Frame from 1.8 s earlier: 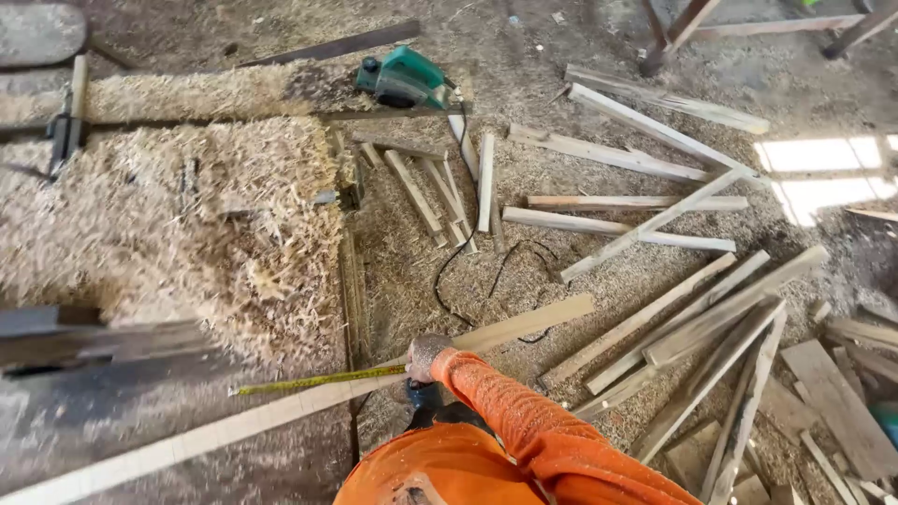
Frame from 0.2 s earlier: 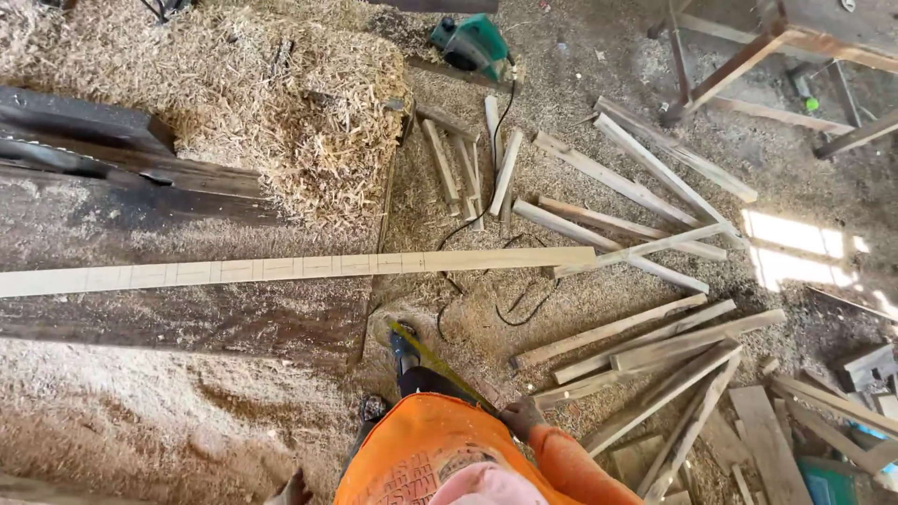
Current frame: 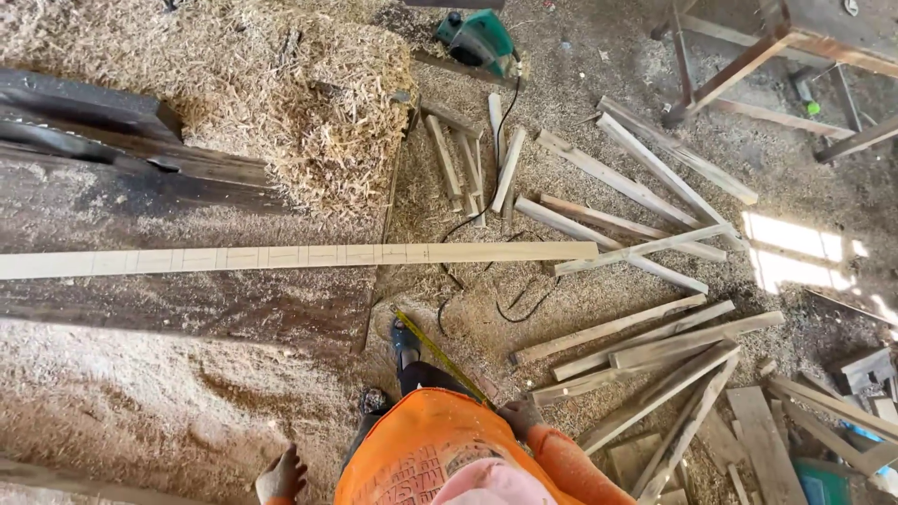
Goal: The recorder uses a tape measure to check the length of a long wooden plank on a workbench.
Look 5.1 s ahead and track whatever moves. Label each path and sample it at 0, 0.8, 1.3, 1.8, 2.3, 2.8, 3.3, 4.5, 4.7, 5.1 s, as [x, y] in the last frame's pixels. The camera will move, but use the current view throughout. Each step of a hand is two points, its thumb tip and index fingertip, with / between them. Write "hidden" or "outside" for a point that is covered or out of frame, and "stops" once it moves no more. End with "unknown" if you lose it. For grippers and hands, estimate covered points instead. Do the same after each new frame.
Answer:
yellow tape measure: [449, 363] [432, 363] [438, 368] [445, 373] [413, 303] [361, 236] [331, 224] [371, 238] [366, 238] [362, 237]
left hand: [292, 434]/[298, 445] [296, 479]/[310, 484] [296, 470]/[306, 470] [312, 479]/[320, 483] [308, 461]/[316, 466] [301, 430]/[311, 437] [305, 445]/[314, 454] [300, 376]/[296, 391] [295, 377]/[293, 389] [288, 380]/[284, 396]
right hand: [498, 415]/[494, 415] [486, 408]/[483, 408] [491, 408]/[490, 414] [499, 413]/[502, 418] [469, 337]/[474, 347] [437, 261]/[440, 269] [408, 224]/[419, 234] [426, 236]/[435, 246] stops

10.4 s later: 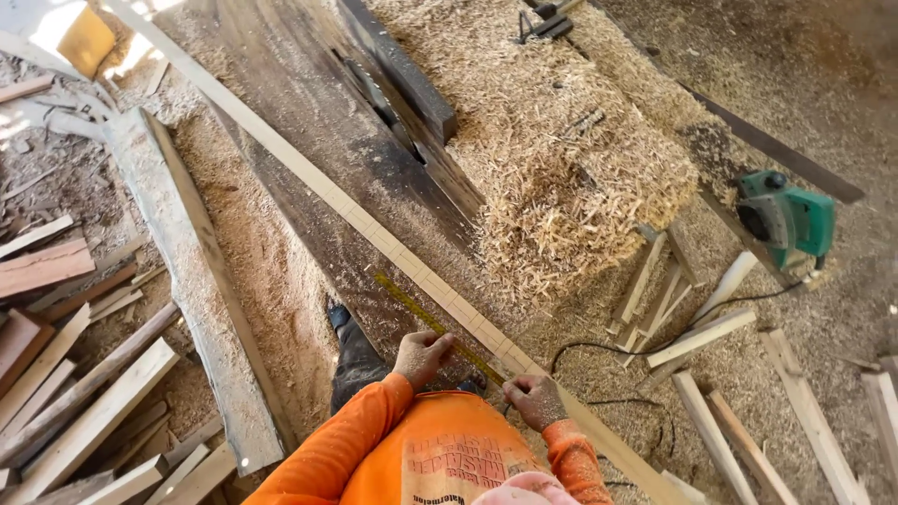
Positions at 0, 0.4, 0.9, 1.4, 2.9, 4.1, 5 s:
yellow tape measure: [452, 338] [422, 330] [467, 306] stops
left hand: [452, 336]/[452, 350] [391, 300]/[396, 311] [417, 358]/[405, 318] stops
right hand: [506, 385]/[507, 396] [524, 404]/[528, 406] [540, 400]/[542, 403] [543, 402]/[543, 411] stops

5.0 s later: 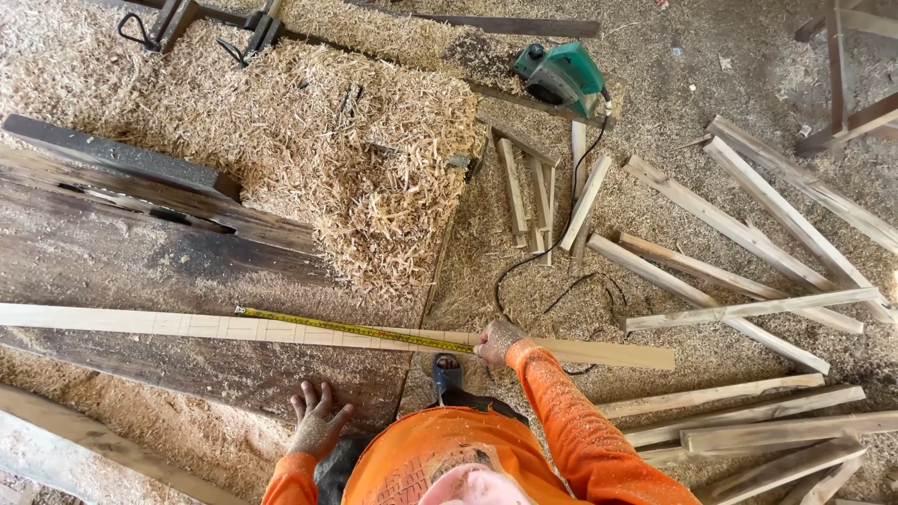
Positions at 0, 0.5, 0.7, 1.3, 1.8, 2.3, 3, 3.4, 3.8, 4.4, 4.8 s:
left hand: [354, 405]/[325, 381] [355, 405]/[326, 379] [355, 404]/[326, 380] [355, 404]/[327, 380] [354, 404]/[325, 380] [354, 405]/[325, 380] [354, 405]/[325, 381] [353, 406]/[325, 380] [353, 405]/[325, 380] [343, 421]/[340, 399] [345, 415]/[328, 391]

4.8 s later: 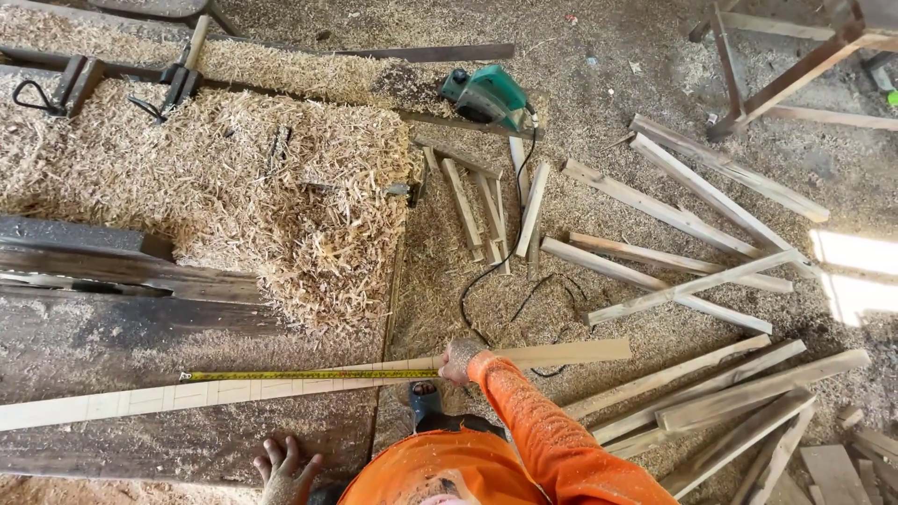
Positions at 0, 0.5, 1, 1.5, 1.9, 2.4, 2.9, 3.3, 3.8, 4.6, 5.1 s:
left hand: [326, 462]/[306, 439] [325, 455]/[296, 436] [327, 464]/[305, 440] [326, 457]/[296, 438] [327, 465]/[307, 444] [328, 467]/[311, 446] [327, 459]/[297, 441] [323, 471]/[315, 450] [316, 477]/[323, 462] [318, 481]/[324, 463] [320, 475]/[322, 455]

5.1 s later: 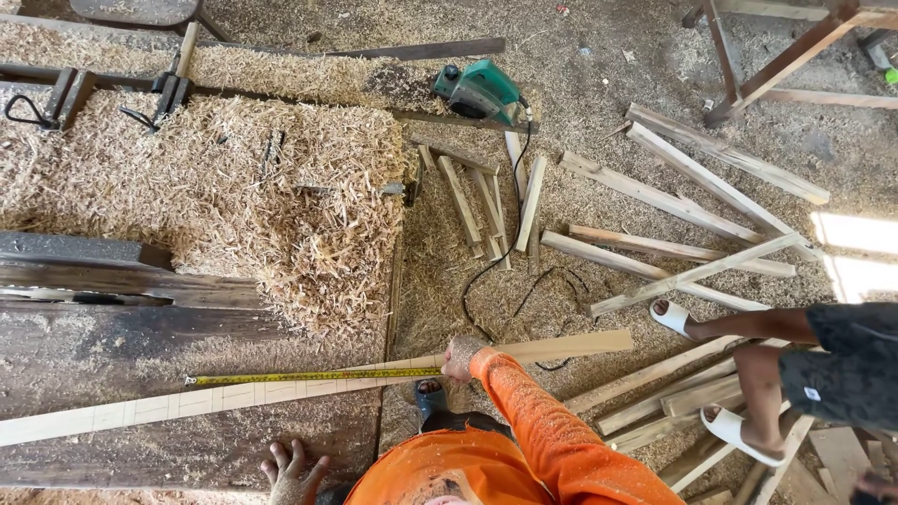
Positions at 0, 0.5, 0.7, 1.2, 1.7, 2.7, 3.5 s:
yellow tape measure: [320, 376] [320, 375] [320, 375] [322, 376] [331, 380] [341, 358] [343, 358]
left hand: [327, 474]/[328, 454] [326, 480]/[332, 461] [329, 473]/[325, 451] [335, 471]/[328, 450] [343, 470]/[327, 446] [334, 460]/[303, 439] [338, 457]/[307, 436]
right hand: [444, 370]/[452, 379] [444, 369]/[454, 377] [444, 370]/[453, 377] [448, 371]/[456, 378] [455, 375]/[464, 380] [460, 368]/[464, 372] [463, 367]/[467, 371]

